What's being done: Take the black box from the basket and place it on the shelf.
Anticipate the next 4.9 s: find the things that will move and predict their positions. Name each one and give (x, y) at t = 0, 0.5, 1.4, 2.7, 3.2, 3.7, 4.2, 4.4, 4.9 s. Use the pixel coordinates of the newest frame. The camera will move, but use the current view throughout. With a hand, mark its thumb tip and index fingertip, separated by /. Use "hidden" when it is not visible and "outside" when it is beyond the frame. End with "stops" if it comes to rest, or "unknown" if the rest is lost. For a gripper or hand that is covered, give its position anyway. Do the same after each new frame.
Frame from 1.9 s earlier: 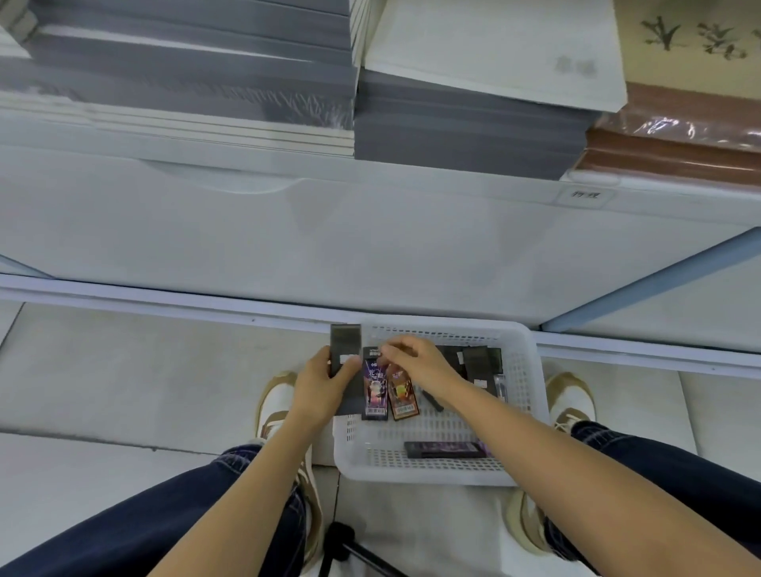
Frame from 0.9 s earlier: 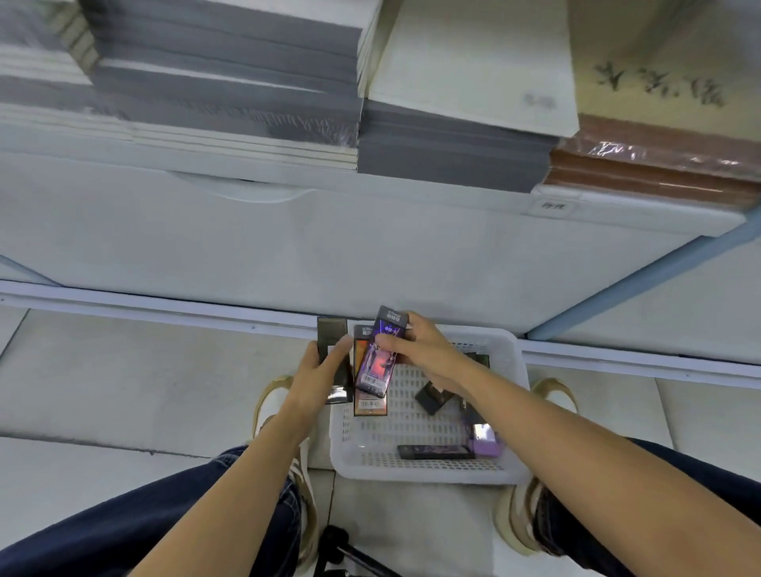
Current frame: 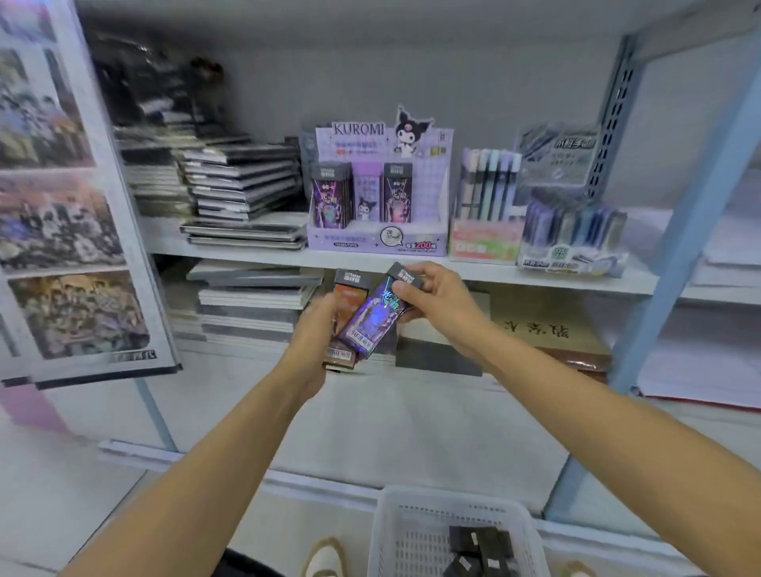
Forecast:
black box with purple holographic label: (380, 310) (414, 174) (400, 192) hidden (399, 195) stops
black box with orange label: (345, 316) (337, 223) (345, 219) (362, 196) (435, 162) (429, 186) (432, 190) (432, 194) (431, 197)
black box with dark brown label: (342, 332) (308, 205) (320, 199) (313, 197) (342, 214) (349, 229) stops
left hand: (349, 304)/(366, 305) (342, 217)/(334, 215) (348, 211)/(339, 201) (348, 194)/(339, 195) (354, 213)/(352, 201) (359, 228)/(358, 218) stops
right hand: (395, 288)/(399, 275) (424, 149)/(426, 136) (399, 172)/(400, 156) (398, 184)/(394, 156) (446, 137)/(439, 117) (434, 157)/(420, 142) (433, 168)/(421, 155) (430, 171)/(417, 158) (431, 155)/(424, 156)

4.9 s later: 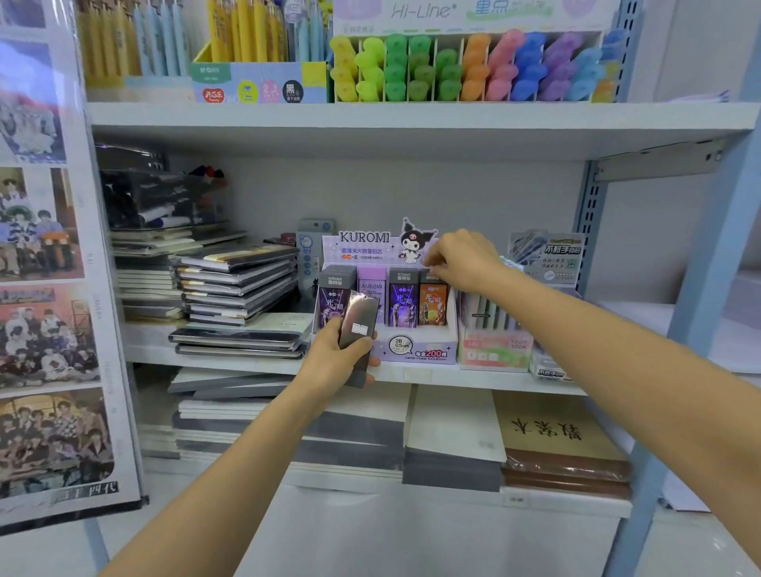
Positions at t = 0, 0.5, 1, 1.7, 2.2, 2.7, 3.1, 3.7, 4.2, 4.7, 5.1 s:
black box with dark brown label: (357, 337) (387, 308) (394, 286) (454, 267) (434, 297) (435, 296) (433, 300) stops
left hand: (369, 338)/(366, 328) (388, 319)/(381, 307) (392, 293)/(398, 305) (413, 366)/(410, 322) (401, 377)/(406, 329) (397, 378)/(407, 328) (397, 378)/(407, 328) (403, 450)/(414, 408) outside outside outside
right hand: (434, 262)/(426, 261) (402, 279)/(392, 256) (427, 291)/(419, 287) (468, 243)/(469, 235) (438, 275)/(441, 267) (443, 272)/(440, 254) (441, 267)/(432, 260) (425, 379)/(415, 380) outside outside outside

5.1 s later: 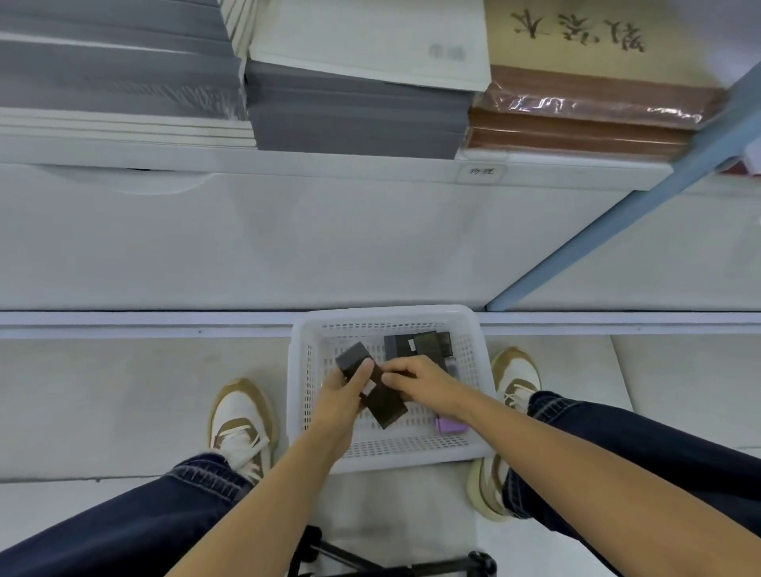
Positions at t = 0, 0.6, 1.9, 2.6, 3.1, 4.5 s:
black box with purple character label: (371, 384) (346, 396) (327, 372) (258, 371) (89, 408) hidden
black box with orange label: (404, 346) (404, 346) (378, 383) (356, 417) (315, 340) hidden
black box with dark holographic label: (429, 350) (398, 377) (344, 389) (273, 397) (95, 419) hidden
left hand: (371, 362)/(369, 357) (351, 372)/(350, 369) (340, 326)/(350, 334) (316, 282)/(295, 289) (216, 191)/(236, 227) unknown
right hand: (378, 375)/(367, 374) (398, 380)/(405, 338) (365, 356)/(358, 358) (340, 342)/(328, 300) (348, 214)/(366, 256) unknown

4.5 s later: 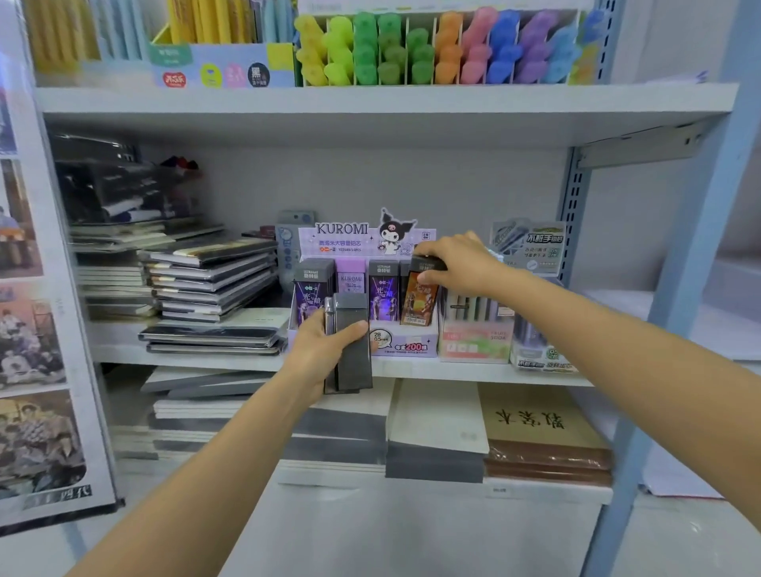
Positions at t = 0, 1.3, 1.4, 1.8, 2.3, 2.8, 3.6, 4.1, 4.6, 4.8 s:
black box with purple character label: (332, 345) (344, 338) (344, 340) (357, 362) (336, 337) (332, 342) (331, 346) (331, 347) (357, 335) (364, 316)
black box with orange label: (421, 292) (417, 308) stops
black box with dark holographic label: (353, 341) (371, 339) (371, 337) (377, 316) (399, 265) (388, 288) (382, 287) stops
left hand: (365, 322)/(358, 312) (389, 323)/(378, 312) (391, 314)/(381, 309) (394, 298)/(396, 317) (349, 323)/(353, 311) (341, 329)/(341, 317) (340, 333)/(341, 320) (340, 333)/(340, 320) (368, 311)/(378, 315) (366, 298)/(384, 316)
right hand: (414, 274)/(417, 269) (375, 286)/(374, 277) (382, 286)/(377, 283) (385, 264)/(390, 271) (409, 240)/(405, 219) (390, 268)/(381, 255) (380, 269)/(371, 254) (380, 267)/(372, 253) (369, 290)/(358, 283) (382, 270)/(375, 272)

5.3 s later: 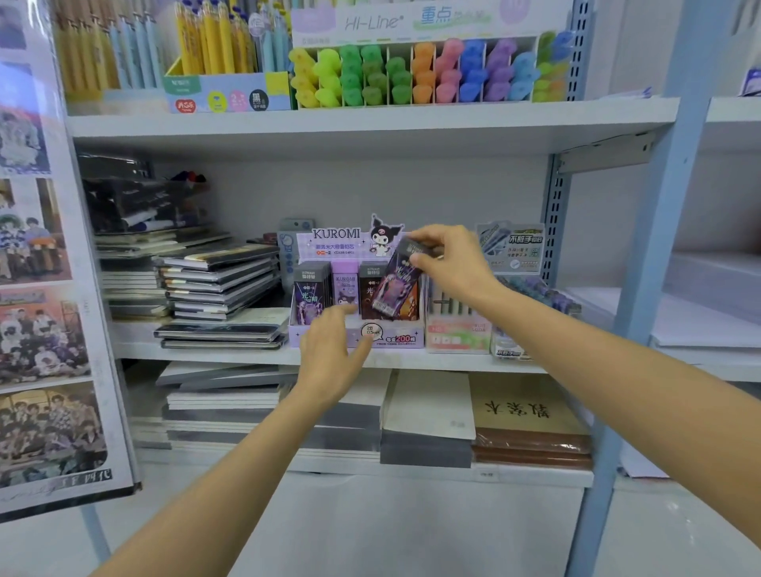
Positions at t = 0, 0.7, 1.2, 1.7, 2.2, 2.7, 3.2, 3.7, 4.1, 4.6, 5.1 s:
black box with purple character label: (400, 277) (381, 290) (374, 294) stops
black box with dark red label: hidden hidden hidden hidden outside outside outside outside outside outside (474, 570)
left hand: (369, 330)/(353, 300) (367, 367)/(355, 317) (369, 366)/(354, 318) (365, 373)/(360, 320) outside/(396, 561) outside outside outside outside outside (449, 568)/outside
right hand: (413, 257)/(406, 237) (381, 268)/(370, 252) (370, 277)/(356, 265) (378, 294)/(365, 269) (423, 539)/(412, 542) outside outside outside outside outside (470, 572)/(467, 561)

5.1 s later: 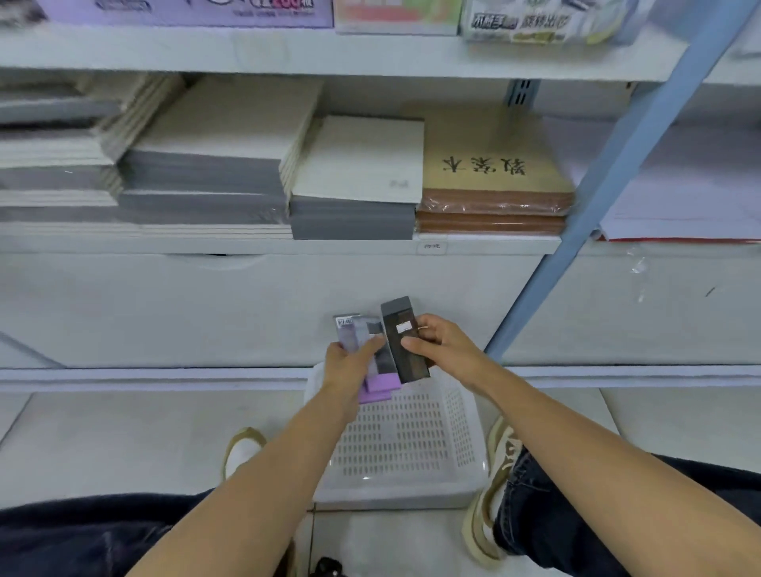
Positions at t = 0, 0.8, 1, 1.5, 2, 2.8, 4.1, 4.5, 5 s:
black box with dark red label: (405, 339) (338, 226) (312, 164) outside outside outside hidden hidden outside
Kuromi lead case with purple cap: (377, 355) (277, 255) (237, 191) outside outside outside outside outside outside
bunch of purple Kuromi lead cases: (356, 355) (270, 252) (238, 197) outside outside outside outside outside outside
left hand: (382, 338)/(364, 348) (321, 238)/(301, 224) (297, 180)/(273, 159) outside outside outside outside outside outside
right hand: (403, 340)/(401, 331) (320, 208)/(350, 183) (284, 131)/(323, 83) outside outside outside outside outside outside

